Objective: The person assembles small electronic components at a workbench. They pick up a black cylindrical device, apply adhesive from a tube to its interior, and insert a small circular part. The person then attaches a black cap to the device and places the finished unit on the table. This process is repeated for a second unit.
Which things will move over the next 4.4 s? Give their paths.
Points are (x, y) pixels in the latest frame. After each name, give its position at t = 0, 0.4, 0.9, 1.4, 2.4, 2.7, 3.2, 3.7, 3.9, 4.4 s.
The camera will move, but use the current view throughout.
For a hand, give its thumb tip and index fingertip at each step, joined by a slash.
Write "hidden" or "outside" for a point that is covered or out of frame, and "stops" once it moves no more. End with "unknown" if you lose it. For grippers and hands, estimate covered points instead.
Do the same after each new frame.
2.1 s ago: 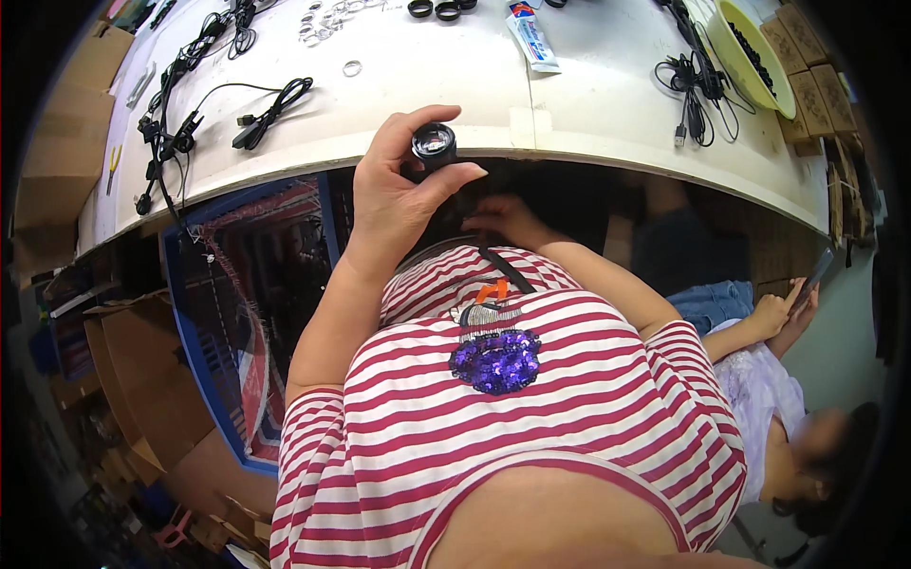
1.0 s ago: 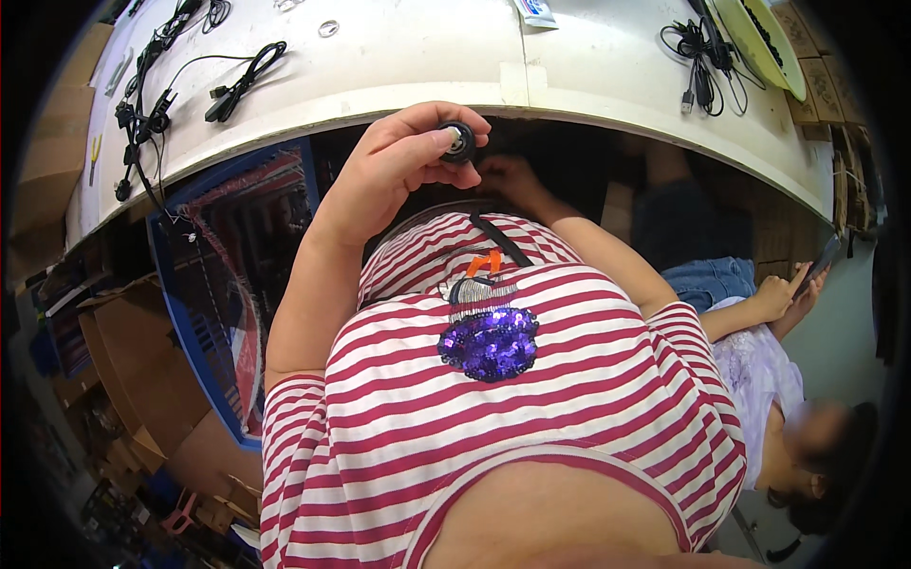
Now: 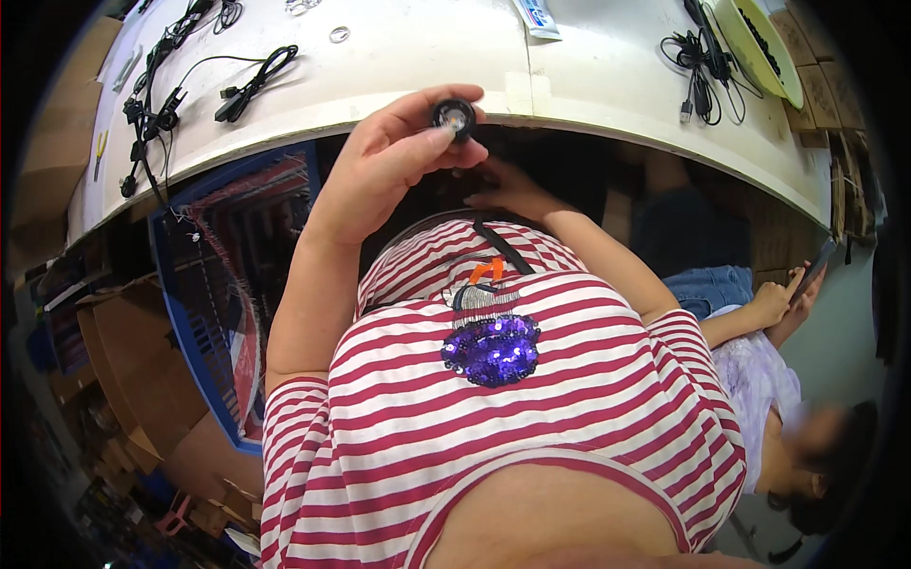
black cylindrical lamp head on a flexible stem: (453, 121) (367, 57) (362, 78) (288, 92) (351, 109) (349, 109) (352, 99) (384, 104) (388, 103) (366, 111)
small clear round lens: (339, 34) (339, 34) (339, 34) (339, 34) (372, 40) (360, 42) (344, 47) (353, 97) (375, 94) (350, 101)
left hand: (442, 123)/(471, 97) (312, 70)/(377, 47) (310, 80)/(386, 55) (275, 107)/(318, 59) (331, 125)/(388, 96) (330, 122)/(384, 100) (354, 116)/(383, 98) (387, 122)/(405, 106) (389, 121)/(409, 107) (368, 121)/(389, 110)
right hand: (468, 199)/(462, 170) (459, 203)/(440, 188) (458, 213)/(446, 211) (460, 114)/(451, 99) (389, 46)/(397, 40) (373, 49)/(381, 41) (378, 55)/(378, 45) (403, 92)/(375, 75) (403, 85)/(385, 54) outside

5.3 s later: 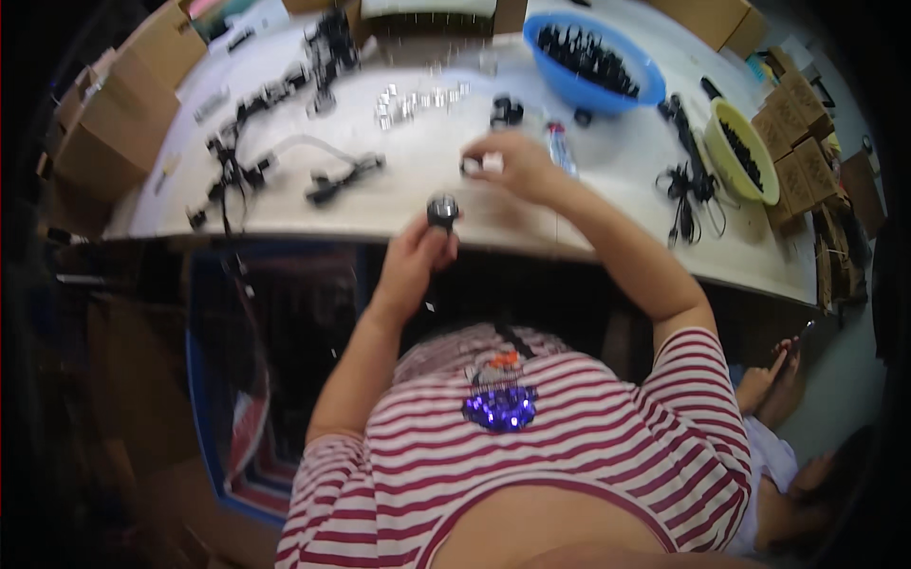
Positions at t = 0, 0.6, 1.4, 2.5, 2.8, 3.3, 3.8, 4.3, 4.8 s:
black cylindrical lamp head on a flexible stem: (443, 215) (470, 229) (490, 245) (490, 246) (491, 244) (499, 250) (501, 250) (499, 242) (495, 226)
black ring cap: (471, 166) (481, 218) (500, 237) (505, 239) (503, 235) (512, 241) (509, 240) (513, 234) (515, 222)
left hand: (442, 227)/(456, 218) (471, 245)/(481, 244) (490, 265)/(496, 252) (489, 262)/(497, 256) (492, 263)/(497, 257) (497, 268)/(504, 255) (496, 269)/(504, 251) (498, 264)/(504, 247) (497, 244)/(503, 226)
right hand: (474, 179)/(468, 159) (491, 235)/(473, 205) (512, 257)/(490, 227) (513, 258)/(490, 222) (508, 260)/(497, 220) (521, 265)/(502, 225) (511, 273)/(507, 221) (509, 257)/(518, 228) (516, 232)/(510, 214)

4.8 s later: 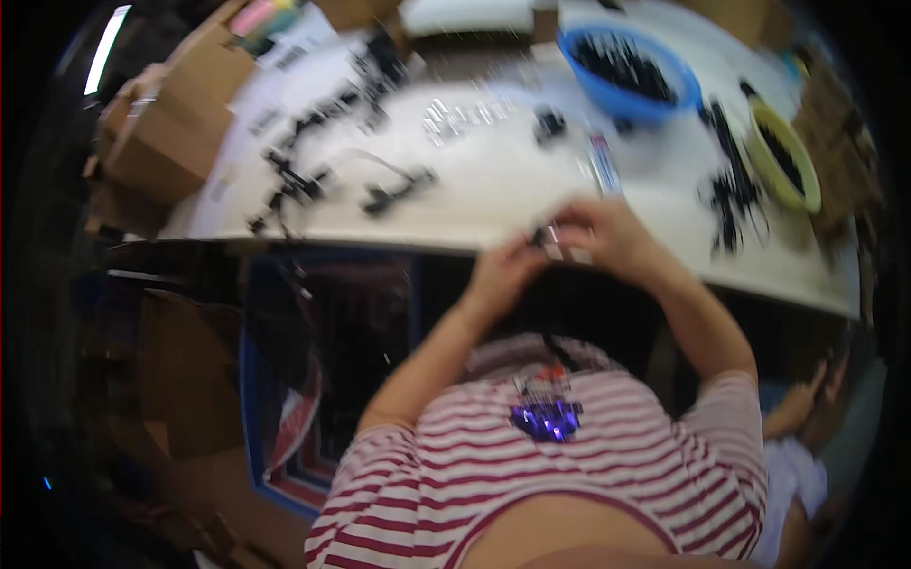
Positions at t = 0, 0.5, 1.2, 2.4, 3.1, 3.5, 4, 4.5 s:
black cylindrical lamp head on a flexible stem: (541, 238) (537, 233) (560, 252) (562, 269) (557, 265) (559, 266) (561, 269) (543, 268)
black ring cap: (558, 234) (560, 222) (571, 245) (577, 262) (571, 257) (569, 257) (574, 264) hidden
left hand: (543, 255)/(549, 238) (540, 250)/(548, 239) (562, 271)/(566, 259) (561, 286)/(567, 270) (557, 284)/(561, 269) (558, 284)/(562, 270) (552, 289)/(559, 270) (536, 281)/(538, 279)
right hand: (559, 244)/(553, 226) (564, 240)/(556, 212) (578, 257)/(566, 229) (577, 284)/(574, 247) (575, 277)/(573, 247) (579, 277)/(570, 242) (576, 282)/(559, 252) (559, 287)/(560, 270)

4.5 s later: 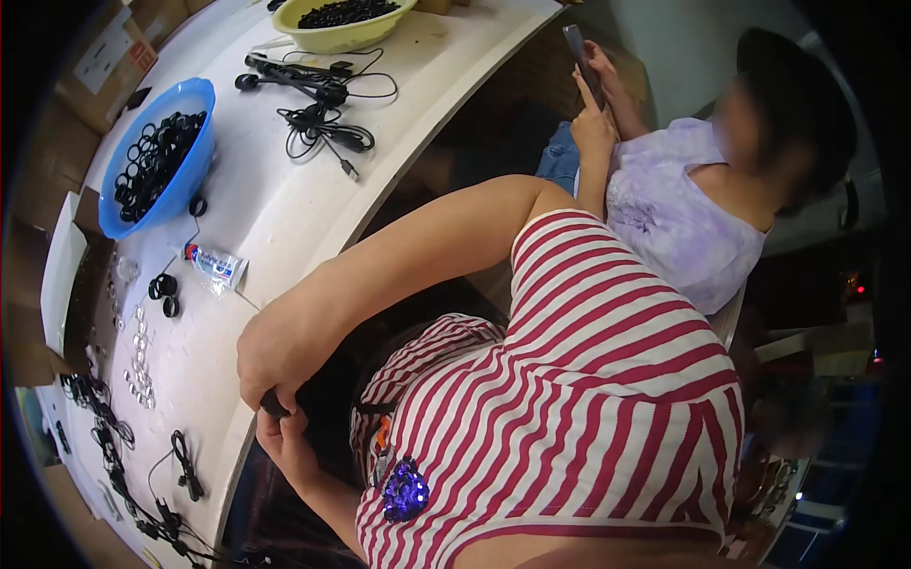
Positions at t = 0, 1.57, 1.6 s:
black cylindrical lamp head on a flexible stem: (273, 404) (276, 386) (278, 385)
left hand: (284, 413)/(291, 395) (294, 394)/(287, 379) (294, 392)/(287, 379)
right hand: (290, 411)/(277, 395) (289, 391)/(258, 371) (290, 388)/(260, 367)

